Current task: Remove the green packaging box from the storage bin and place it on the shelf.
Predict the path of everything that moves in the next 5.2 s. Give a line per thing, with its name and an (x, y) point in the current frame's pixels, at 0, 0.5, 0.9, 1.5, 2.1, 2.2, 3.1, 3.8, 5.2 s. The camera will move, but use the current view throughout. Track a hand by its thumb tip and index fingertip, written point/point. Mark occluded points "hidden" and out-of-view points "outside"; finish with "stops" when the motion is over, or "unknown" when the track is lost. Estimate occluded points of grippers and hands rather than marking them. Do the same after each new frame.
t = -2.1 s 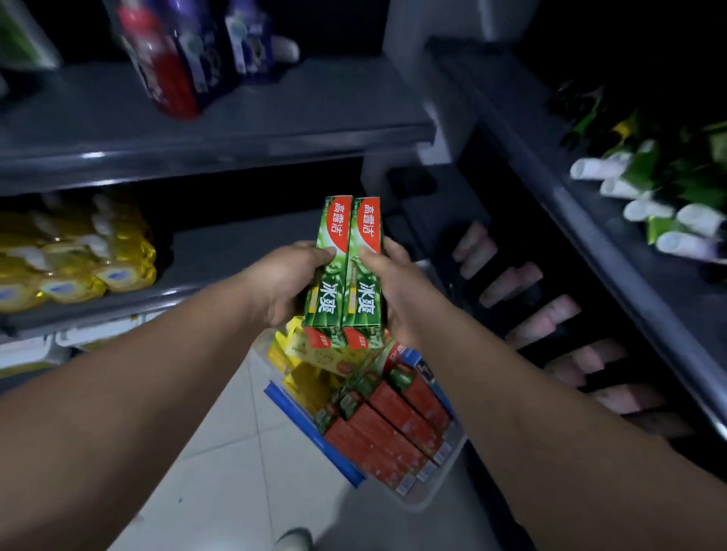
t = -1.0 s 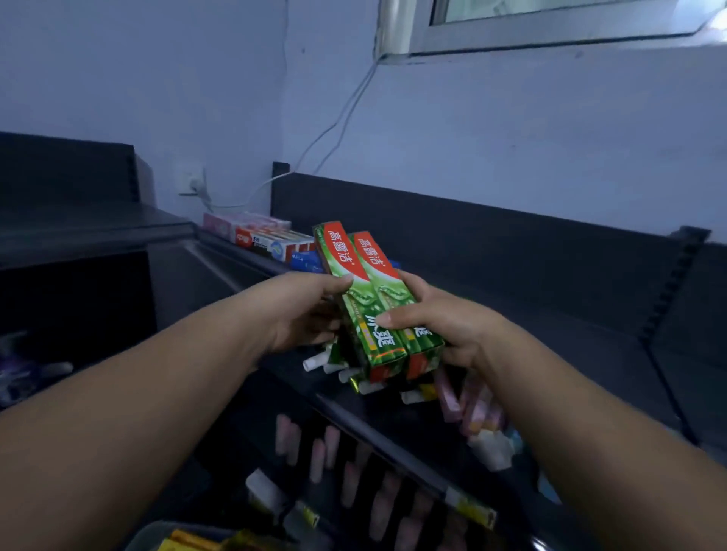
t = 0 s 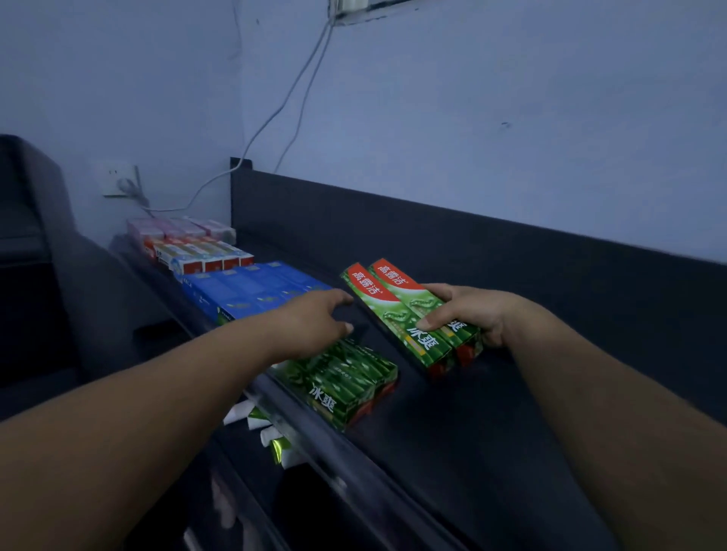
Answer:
green Colgate mint toothpaste box: (398, 318) (373, 341) (368, 338) (366, 335) (360, 336) (360, 336) (342, 330) (331, 324) (369, 319)
green Colgate mint toothpaste box: (426, 307) (394, 324) (395, 326) (386, 321) (375, 317) (375, 318) (371, 320) (379, 326) (379, 326)
left hand: (352, 320)/(352, 291) (342, 318)/(351, 311) (329, 323)/(343, 320) (321, 329)/(335, 323) (314, 315)/(332, 310) (312, 316)/(333, 312) (237, 302)/(270, 293) (251, 308)/(284, 299) (289, 309)/(313, 294)
right hand: (418, 334)/(402, 296) (388, 323)/(379, 321) (400, 347)/(394, 312) (400, 352)/(404, 324) (393, 346)/(395, 334) (392, 352)/(395, 337) (390, 354)/(398, 331) (370, 366)/(358, 345) (391, 306)/(397, 320)

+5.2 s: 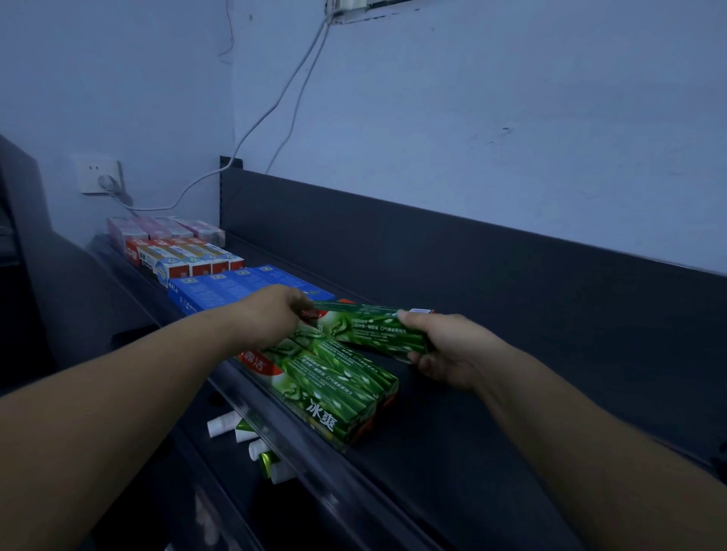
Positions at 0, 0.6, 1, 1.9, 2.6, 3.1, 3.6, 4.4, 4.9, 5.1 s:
green Colgate mint toothpaste box: (369, 329) (382, 297) (367, 312) (366, 351) (276, 375) stops
green Colgate mint toothpaste box: (382, 338) (382, 338) (382, 338) (389, 327) (401, 324) (395, 321) (374, 333) (296, 363) stops
left hand: (284, 318)/(309, 301) (308, 305)/(302, 270) (281, 312)/(306, 301) (321, 330)/(337, 329) (347, 319)/(352, 296) (330, 316)/(338, 293) (327, 324)/(335, 313) (214, 359)/(213, 306) outside outside
right hand: (392, 316)/(398, 330) (442, 298)/(426, 318) (425, 299)/(414, 317) (421, 356)/(433, 322) (443, 292)/(418, 326) (423, 320)/(427, 333) (409, 333)/(410, 342) (274, 337)/(294, 302) outside outside

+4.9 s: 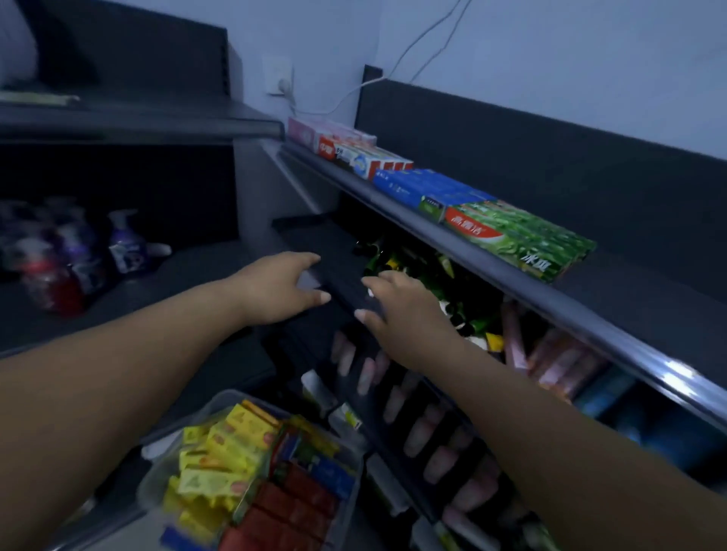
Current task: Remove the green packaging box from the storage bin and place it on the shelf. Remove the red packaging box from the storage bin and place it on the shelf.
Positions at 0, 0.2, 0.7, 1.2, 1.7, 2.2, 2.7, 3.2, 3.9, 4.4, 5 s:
red and green Colgate toothpaste box: (295, 511) (295, 511) (295, 511) (295, 511) (278, 508) (287, 508) (279, 488) (296, 367) (495, 263) (669, 298) (644, 324)
red and green Colgate toothpaste box: (307, 490) (307, 490) (307, 490) (307, 490) (291, 485) (300, 489) (276, 453) (262, 335) (388, 201) (573, 190) (673, 227)
left hand: (332, 294)/(320, 250) (290, 334)/(281, 291) (233, 464)/(218, 421) (231, 515)/(217, 477) (280, 510)/(255, 472) (280, 508)/(260, 488) (249, 451)/(239, 453) (216, 324)/(217, 339) (345, 176)/(343, 205) (518, 164)/(508, 189) (610, 195)/(599, 217)
right hand: (357, 307)/(365, 273) (321, 345)/(330, 309) (272, 472)/(277, 434) (282, 508)/(282, 464) (293, 514)/(294, 482) (306, 513)/(308, 493) (320, 457)/(321, 463) (351, 350)/(344, 368) (577, 267)/(560, 281) outside outside/(711, 328)

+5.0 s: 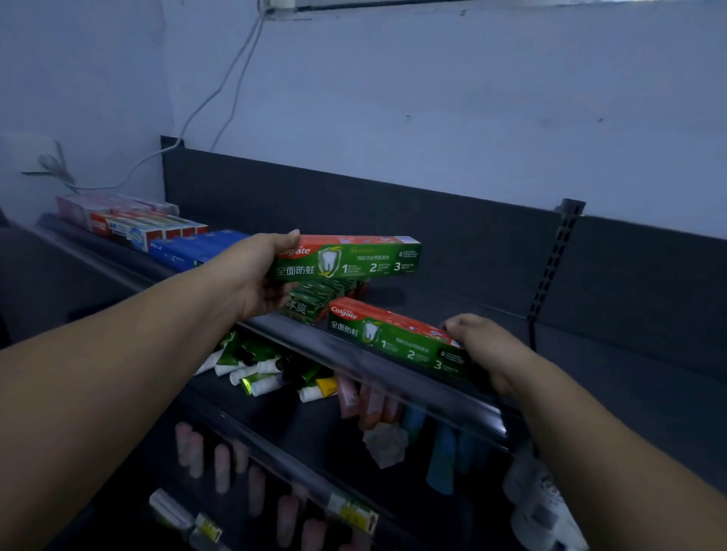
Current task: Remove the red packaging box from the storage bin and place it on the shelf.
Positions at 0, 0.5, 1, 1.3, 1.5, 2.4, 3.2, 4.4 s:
red and green Colgate toothpaste box: (343, 258) (380, 272) (438, 274) (426, 314) (411, 315) (412, 317) stops
left hand: (305, 237)/(302, 258) (339, 243)/(333, 266) (363, 239)/(354, 258) (345, 306)/(374, 307) (344, 311)/(374, 309) (332, 310)/(362, 302) (56, 422)/(58, 344) outside
right hand: (445, 322)/(439, 329) (466, 290)/(461, 297) (484, 276)/(484, 272) (467, 306)/(468, 302) (452, 331)/(449, 323) (471, 329)/(456, 324) (122, 403)/(139, 339) outside

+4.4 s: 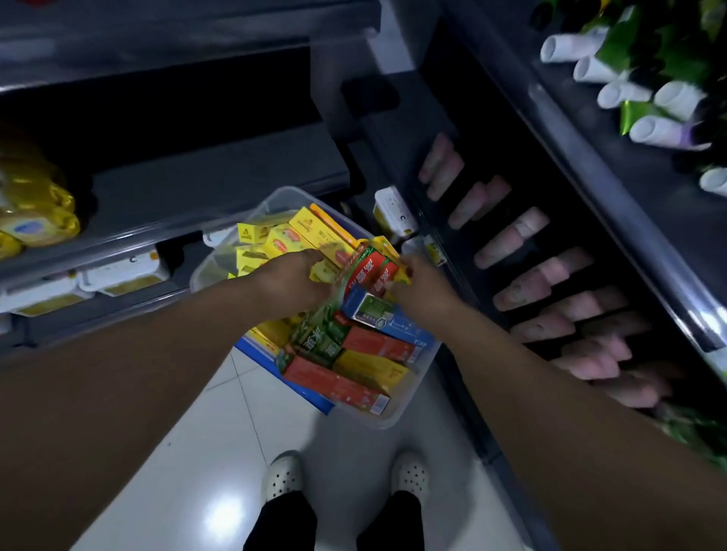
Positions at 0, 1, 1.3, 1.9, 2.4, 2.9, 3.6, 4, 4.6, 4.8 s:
green Colgate mint toothpaste box: (333, 298) (329, 291) (324, 276) (319, 186) hidden hidden hidden hidden hidden hidden
green Colgate mint toothpaste box: (352, 306) (351, 301) (348, 285) (379, 204) hidden hidden hidden outside outside outside
left hand: (336, 285)/(322, 245) (356, 258)/(349, 238) (338, 250)/(338, 226) (337, 77)/(326, 12) unknown
right hand: (386, 282)/(396, 258) (377, 278)/(370, 263) (359, 256)/(360, 239) (379, 65)/(365, 68) unknown

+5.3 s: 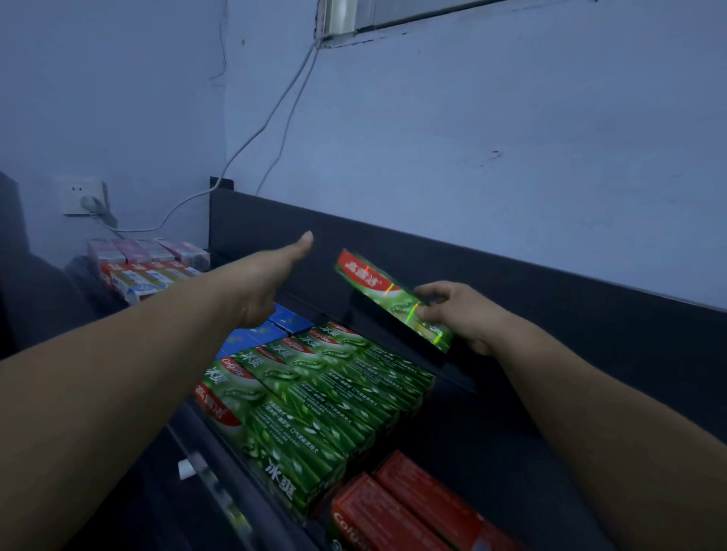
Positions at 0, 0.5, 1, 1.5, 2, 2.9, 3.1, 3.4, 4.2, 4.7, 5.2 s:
green Colgate mint toothpaste box: (393, 300) (384, 338) (384, 353) (384, 353) (384, 353) hidden hidden hidden hidden hidden hidden
left hand: (320, 234)/(297, 261) (334, 341)/(310, 295) (312, 362)/(291, 303) (57, 444)/(66, 333) outside outside outside outside outside outside outside
right hand: (411, 315)/(409, 294) (407, 357)/(407, 336) (382, 333)/(382, 313) (143, 390)/(174, 337) outside outside outside outside outside outside outside

